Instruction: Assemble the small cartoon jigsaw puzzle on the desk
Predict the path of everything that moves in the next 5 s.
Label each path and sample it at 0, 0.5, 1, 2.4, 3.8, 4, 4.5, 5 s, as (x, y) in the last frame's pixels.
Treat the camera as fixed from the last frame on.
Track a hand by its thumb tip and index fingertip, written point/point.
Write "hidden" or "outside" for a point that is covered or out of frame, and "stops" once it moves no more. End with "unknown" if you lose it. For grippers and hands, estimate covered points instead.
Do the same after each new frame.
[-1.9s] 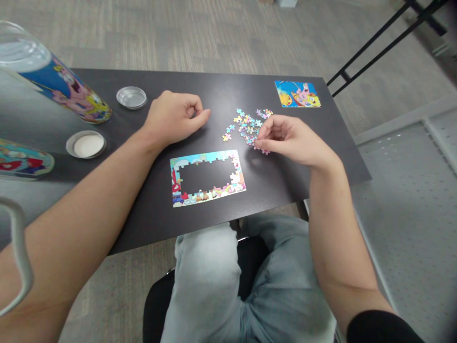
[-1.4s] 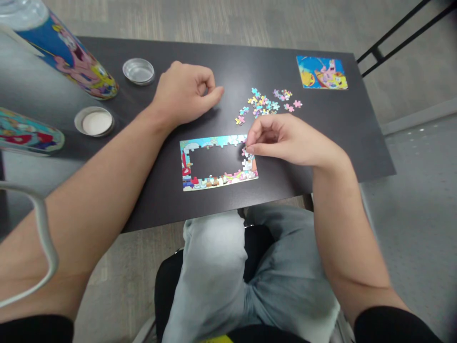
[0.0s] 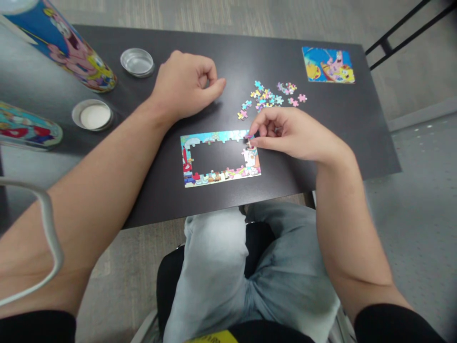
small pastel jigsaw piece: (248, 140) (297, 97) (284, 98) hidden hidden hidden hidden hidden
left hand: (220, 83)/(210, 94) (218, 90)/(202, 94) (218, 91)/(202, 95) (214, 89)/(202, 94) (215, 91)/(202, 95) (215, 91)/(202, 94) (212, 84)/(203, 94) (211, 85)/(202, 94)
right hand: (243, 149)/(252, 139) (296, 97)/(299, 90) (288, 100)/(282, 98) (289, 118)/(286, 112) (288, 101)/(288, 89) (286, 99)/(284, 89) (294, 101)/(291, 96) (295, 104)/(300, 102)

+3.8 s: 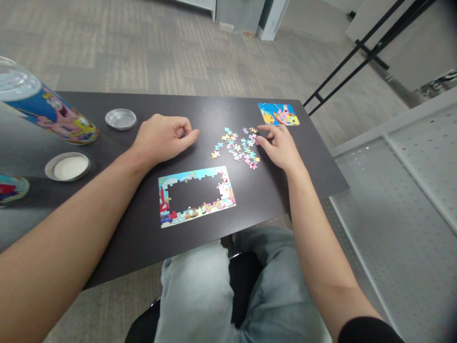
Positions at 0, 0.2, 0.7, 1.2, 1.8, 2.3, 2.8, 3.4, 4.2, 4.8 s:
pale pink and white jigsaw piece: hidden hidden hidden hidden (255, 142) (254, 145) (248, 143) (208, 179) (208, 183) (208, 183)
right hand: (255, 140)/(255, 131) (254, 139)/(252, 131) (261, 139)/(258, 135) (261, 143)/(265, 140) (257, 142)/(254, 137) (255, 147)/(255, 143) (246, 148)/(249, 143) (209, 178)/(213, 177) (205, 176)/(208, 172) (236, 142)/(245, 144)

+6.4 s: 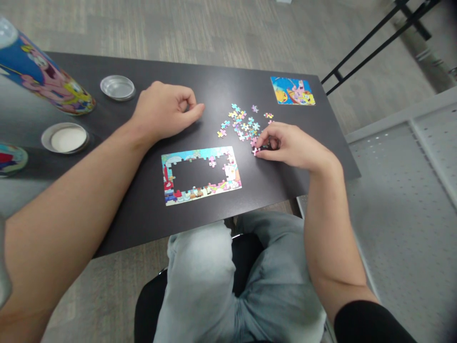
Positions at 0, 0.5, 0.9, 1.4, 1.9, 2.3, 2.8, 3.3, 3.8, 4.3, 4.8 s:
pink jigsaw piece with dark red mark: (255, 151) (214, 170) stops
pink and white jigsaw piece: hidden hidden hidden hidden (266, 131) (266, 135) (251, 135) (221, 167) (224, 161) (225, 152) (219, 170)
right hand: (253, 158)/(259, 152) (209, 176)/(219, 170) (208, 173)/(217, 170) (225, 142)/(235, 142) (265, 138)/(270, 132) (261, 141)/(271, 134) (248, 143)/(253, 138) (213, 172)/(222, 166) (219, 161)/(215, 159) (220, 164)/(218, 153) (213, 176)/(222, 168)

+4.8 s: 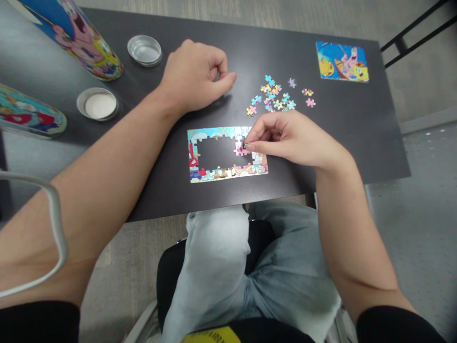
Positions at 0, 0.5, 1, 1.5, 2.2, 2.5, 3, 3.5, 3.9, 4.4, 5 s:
bright pink jigsaw piece: (311, 102) (311, 102) (311, 102) (311, 102) (311, 102) (309, 101) (306, 101) (301, 104) (279, 113) (268, 129) (252, 147)
right hand: (239, 156)/(249, 147) (238, 152)/(247, 148) (236, 154)/(250, 147) (235, 151)/(252, 146) (242, 156)/(250, 144) (294, 94)/(300, 99) (298, 107)/(307, 102) (297, 101)/(304, 100) (274, 116)/(274, 111) (256, 135)/(265, 123) (249, 158)/(253, 145)

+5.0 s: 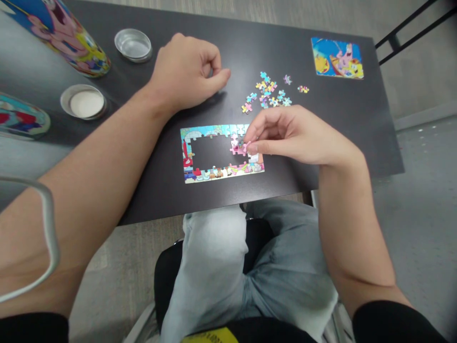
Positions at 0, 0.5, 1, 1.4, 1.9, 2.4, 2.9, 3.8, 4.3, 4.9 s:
bright pink jigsaw piece: (247, 147) (242, 160) stops
left hand: (226, 74)/(218, 88) (223, 75)/(215, 85) (223, 75)/(216, 85) (224, 76)/(216, 85) (225, 75)/(218, 81) (223, 75)/(217, 81) (223, 77)/(214, 84) (224, 82)/(210, 88) (223, 83)/(209, 88) (229, 78)/(216, 88)
right hand: (244, 158)/(248, 145) (237, 167)/(243, 158) (235, 171)/(242, 154) (239, 167)/(244, 156) (244, 163)/(242, 154) (241, 167)/(239, 153) (250, 133)/(257, 131) (282, 105)/(294, 98) (275, 111)/(281, 103) (244, 119)/(254, 116)

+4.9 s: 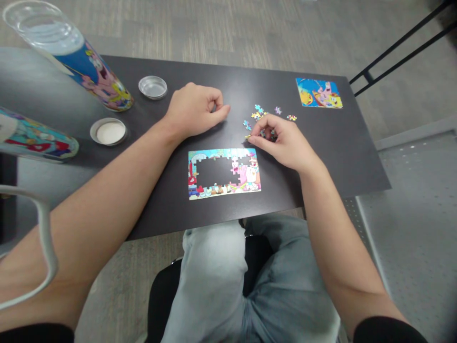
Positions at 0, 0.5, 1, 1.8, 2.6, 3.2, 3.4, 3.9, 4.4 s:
yellow and pink jigsaw piece: (248, 137) (229, 177) stops
pink jigsaw piece: (274, 146) (274, 146) (274, 146) (274, 146) (273, 145) (250, 159) (236, 171) (235, 177) (235, 180)
right hand: (243, 142)/(252, 139) (228, 184)/(224, 180) (229, 184)/(225, 185) (266, 128)/(272, 129) (264, 155)/(276, 145) (247, 165)/(251, 157) (233, 181)/(240, 173) (230, 188)/(238, 179) (230, 191)/(241, 181)

